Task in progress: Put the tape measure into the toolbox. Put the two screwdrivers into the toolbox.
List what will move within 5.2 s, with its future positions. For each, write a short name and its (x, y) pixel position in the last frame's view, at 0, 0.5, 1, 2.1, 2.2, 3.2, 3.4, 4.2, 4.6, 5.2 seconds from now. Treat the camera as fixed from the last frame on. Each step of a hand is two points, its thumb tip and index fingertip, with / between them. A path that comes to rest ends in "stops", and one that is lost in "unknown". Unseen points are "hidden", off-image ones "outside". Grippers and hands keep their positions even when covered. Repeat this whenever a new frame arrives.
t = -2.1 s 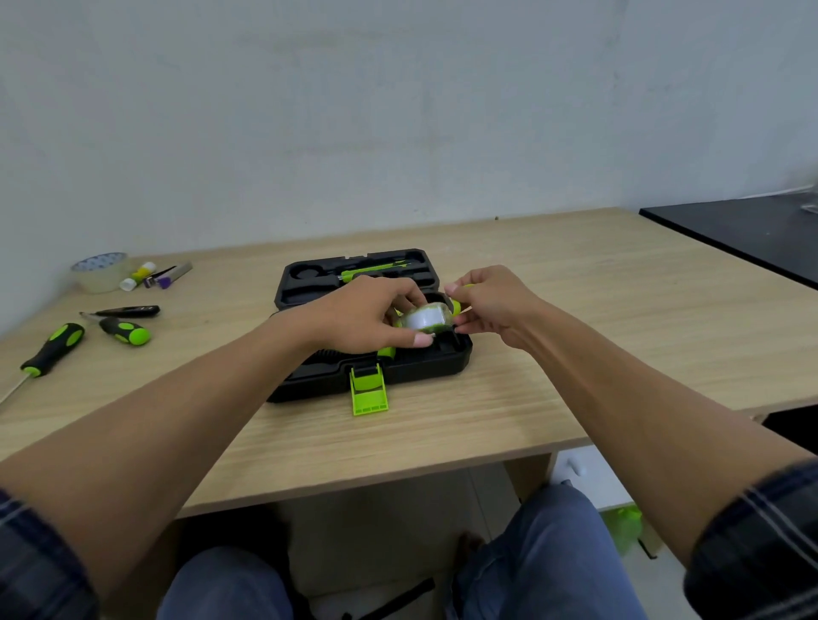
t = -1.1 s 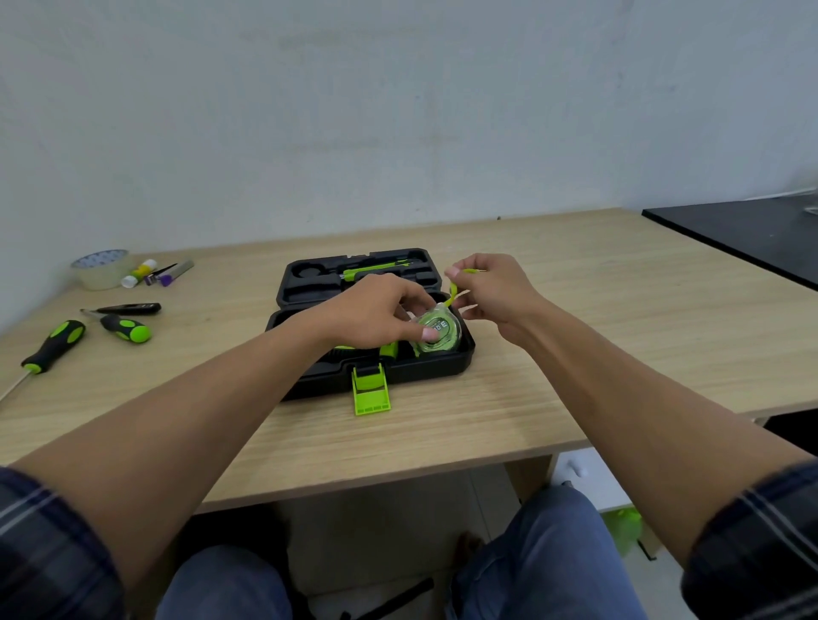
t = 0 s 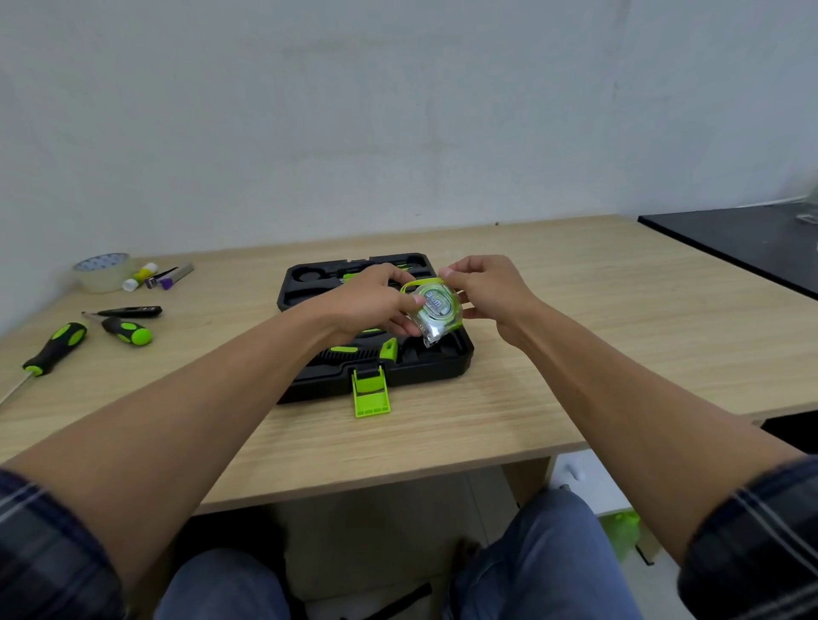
green tape measure in clear wrap: (435, 311) (432, 317) (427, 343) stops
left hand: (423, 302)/(418, 287) (423, 301)/(417, 311) (404, 334)/(400, 336) (426, 332)/(406, 339) (424, 331)/(405, 339) (406, 333)/(390, 330) (408, 332)/(391, 332) (394, 309)/(383, 322) (321, 297)/(300, 308) (48, 349)/(36, 359)
right hand: (440, 270)/(443, 277) (415, 281)/(425, 294) (398, 319)/(419, 330) (438, 341)/(444, 331) (438, 340)/(448, 331) (414, 305)/(423, 309) (416, 309)/(424, 314) (409, 305)/(416, 309) (338, 287)/(349, 293) (103, 338)/(121, 337)

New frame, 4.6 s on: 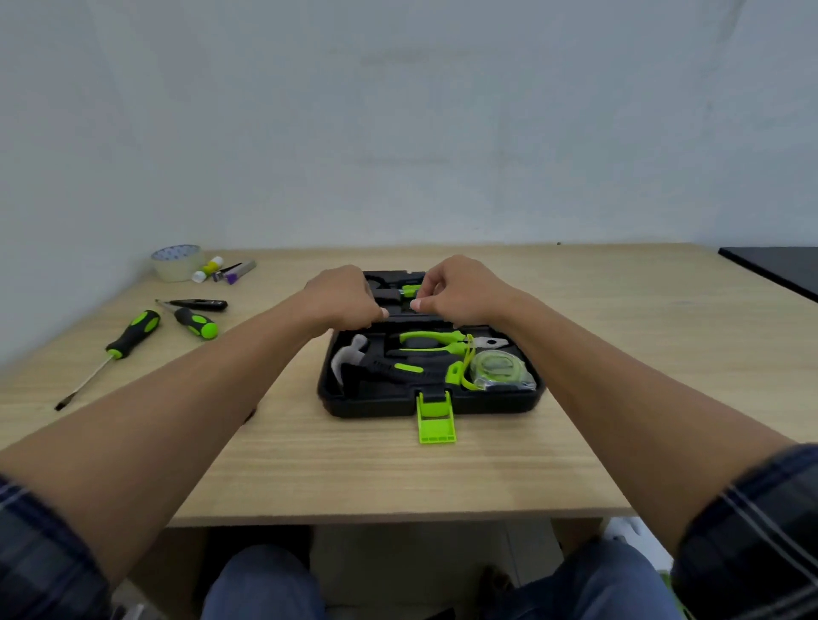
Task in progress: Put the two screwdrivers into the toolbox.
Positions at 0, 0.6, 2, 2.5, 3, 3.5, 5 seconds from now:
black and green screwdriver: (123, 345) (123, 345) (271, 252) (445, 274) (416, 295) (407, 300) (408, 304)
left hand: (390, 311)/(367, 320) (132, 337)/(120, 344) (207, 272)/(212, 262) (407, 268)/(404, 258) (384, 305)/(373, 291) (378, 301)/(369, 297) (389, 298)/(374, 299)
right hand: (408, 303)/(419, 310) (182, 331)/(197, 331) (307, 265)/(311, 282) (467, 268)/(483, 291) (439, 295)/(445, 298) (430, 299)/(435, 299) (452, 292)/(465, 294)

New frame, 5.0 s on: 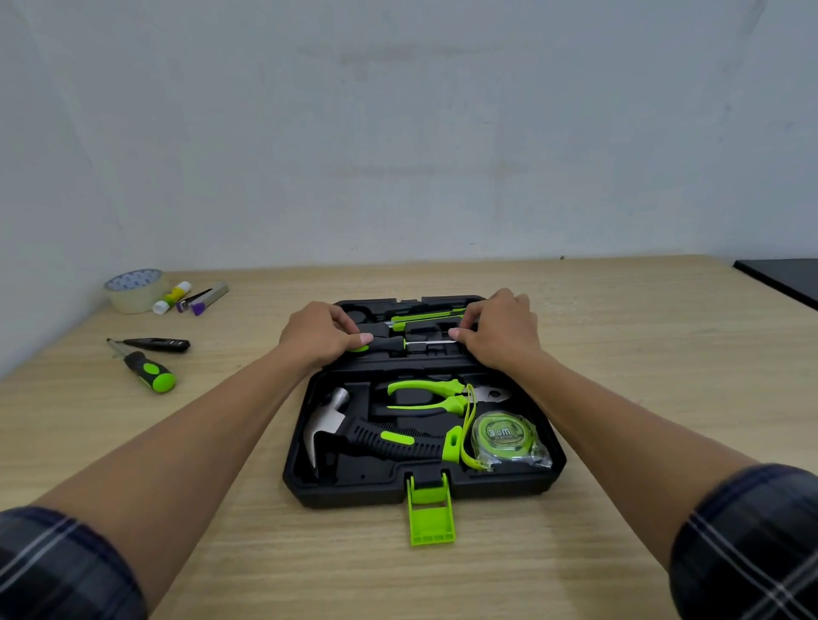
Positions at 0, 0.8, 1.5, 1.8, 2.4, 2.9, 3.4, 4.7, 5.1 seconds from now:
black and green screwdriver: (137, 363) (137, 363) (137, 363) (137, 363) (137, 363) (137, 363) (137, 363) (262, 244) (459, 184)
left hand: (374, 336)/(357, 337) (384, 341)/(388, 336) (396, 344)/(396, 340) (397, 346)/(393, 337) (395, 337)/(390, 339) (367, 325)/(365, 324) (212, 334)/(219, 332) (115, 282)/(125, 278) (344, 210)/(349, 205)
right hand: (446, 327)/(462, 329) (441, 327)/(450, 337) (441, 335)/(448, 340) (439, 330)/(450, 339) (446, 325)/(478, 303) (444, 329)/(477, 306) (324, 305)/(343, 275) (276, 218)/(288, 236) (467, 111)/(479, 143)

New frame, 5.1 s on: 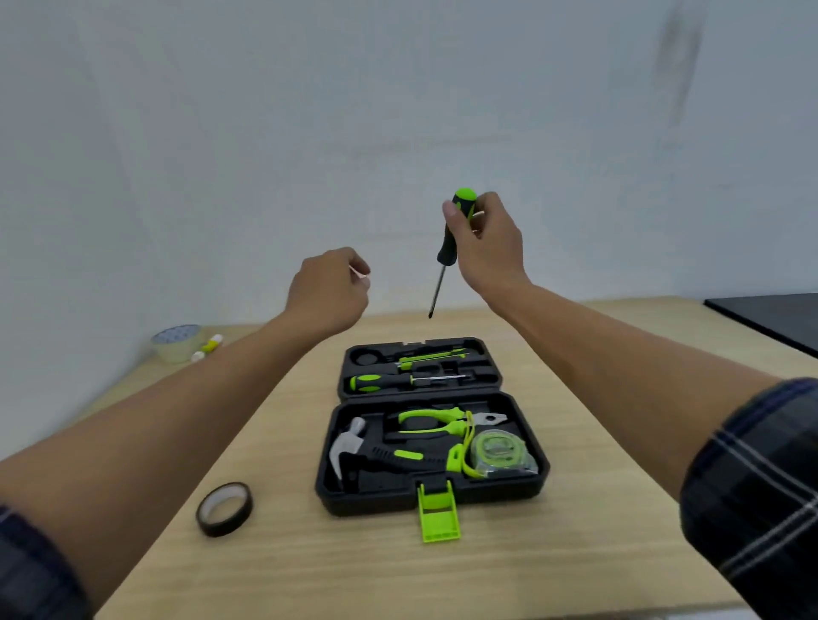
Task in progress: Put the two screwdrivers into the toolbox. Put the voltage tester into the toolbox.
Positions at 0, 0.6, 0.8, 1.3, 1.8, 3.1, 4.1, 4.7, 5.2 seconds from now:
black and green screwdriver: (449, 249) (464, 279) (461, 300) (444, 374) (442, 385) stops
left hand: (362, 271)/(365, 267) (425, 319)/(426, 318) (417, 331)/(415, 335) (394, 377)/(393, 375) (390, 385)/(392, 385) (398, 378)/(367, 375) (390, 369)/(371, 370) (339, 364)/(339, 365) (157, 397)/(158, 394)
right hand: (451, 200)/(462, 219) (487, 242)/(485, 261) (485, 272)/(482, 282) (456, 378)/(468, 369) (455, 369)/(470, 381) (455, 364)/(481, 357) (458, 365)/(490, 346) (430, 347)/(450, 328) (235, 379)/(256, 358)

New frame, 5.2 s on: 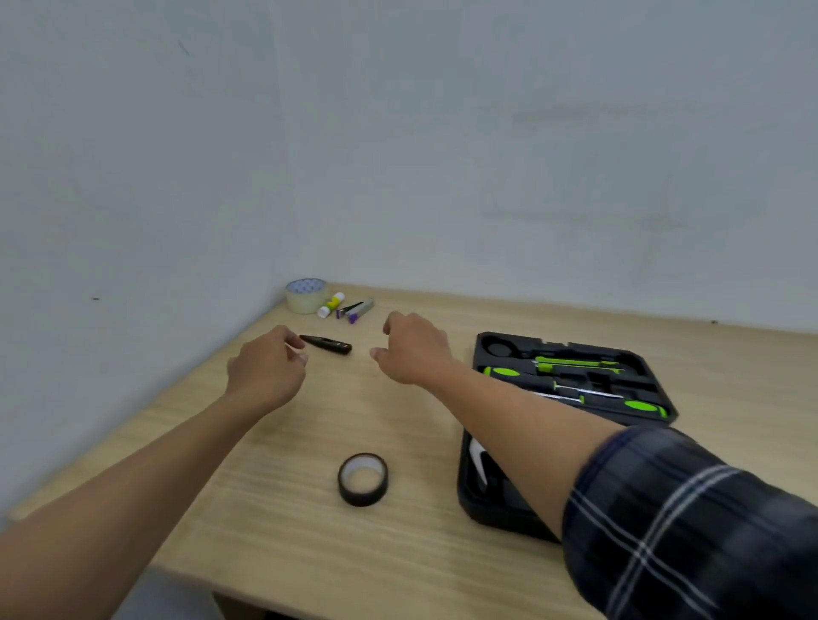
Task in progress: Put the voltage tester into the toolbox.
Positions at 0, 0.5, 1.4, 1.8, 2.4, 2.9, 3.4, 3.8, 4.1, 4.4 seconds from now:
black pen-shaped voltage tester: (326, 344) (324, 344) (515, 338) (613, 361) (611, 377) (602, 378) (604, 380) (611, 381) (613, 382) (620, 384)
left hand: (301, 348)/(302, 345) (273, 352)/(274, 347) (497, 332)/(494, 326) (592, 357)/(588, 350) (585, 374)/(586, 364) (565, 370)/(572, 365) (562, 366)/(563, 373) (589, 374)/(581, 364) (598, 373)/(583, 363) (590, 365)/(589, 361)
right hand: (372, 345)/(390, 327) (340, 352)/(352, 342) (539, 347)/(541, 340) (633, 362)/(631, 356) (635, 379)/(635, 374) (634, 381)/(629, 376) (629, 379)/(627, 375) (618, 375)/(619, 375) stops

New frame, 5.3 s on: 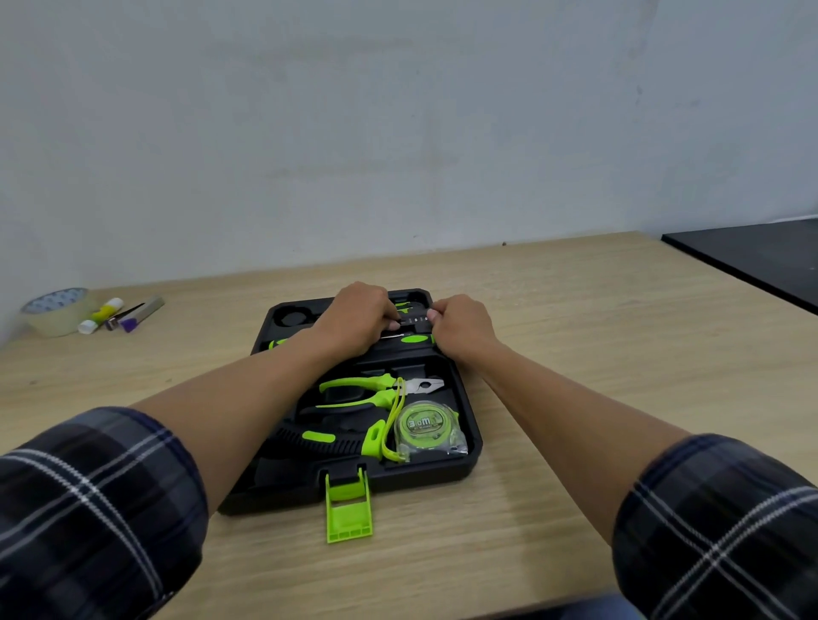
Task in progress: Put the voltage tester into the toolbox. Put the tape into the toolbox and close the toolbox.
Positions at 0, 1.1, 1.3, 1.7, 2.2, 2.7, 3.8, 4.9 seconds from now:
black pen-shaped voltage tester: (409, 321) (385, 324) (384, 324) (379, 325) (373, 327) stops
roll of black electrical tape: (101, 512) (101, 512) (101, 512) (101, 512) (100, 512) (138, 440) (290, 312) (285, 316)
left hand: (398, 319)/(398, 315) (383, 332)/(370, 335) (380, 334)/(372, 334) (223, 316)/(233, 311) outside/(14, 397) (85, 374)/(101, 368) (262, 328)/(268, 350) (256, 334)/(256, 358)
right hand: (432, 310)/(429, 323) (400, 324)/(410, 326) (401, 324)/(409, 326) (327, 327)/(338, 309) (28, 586)/(67, 500) (98, 461)/(98, 433) (276, 317)/(295, 300) (271, 330)/(286, 316)

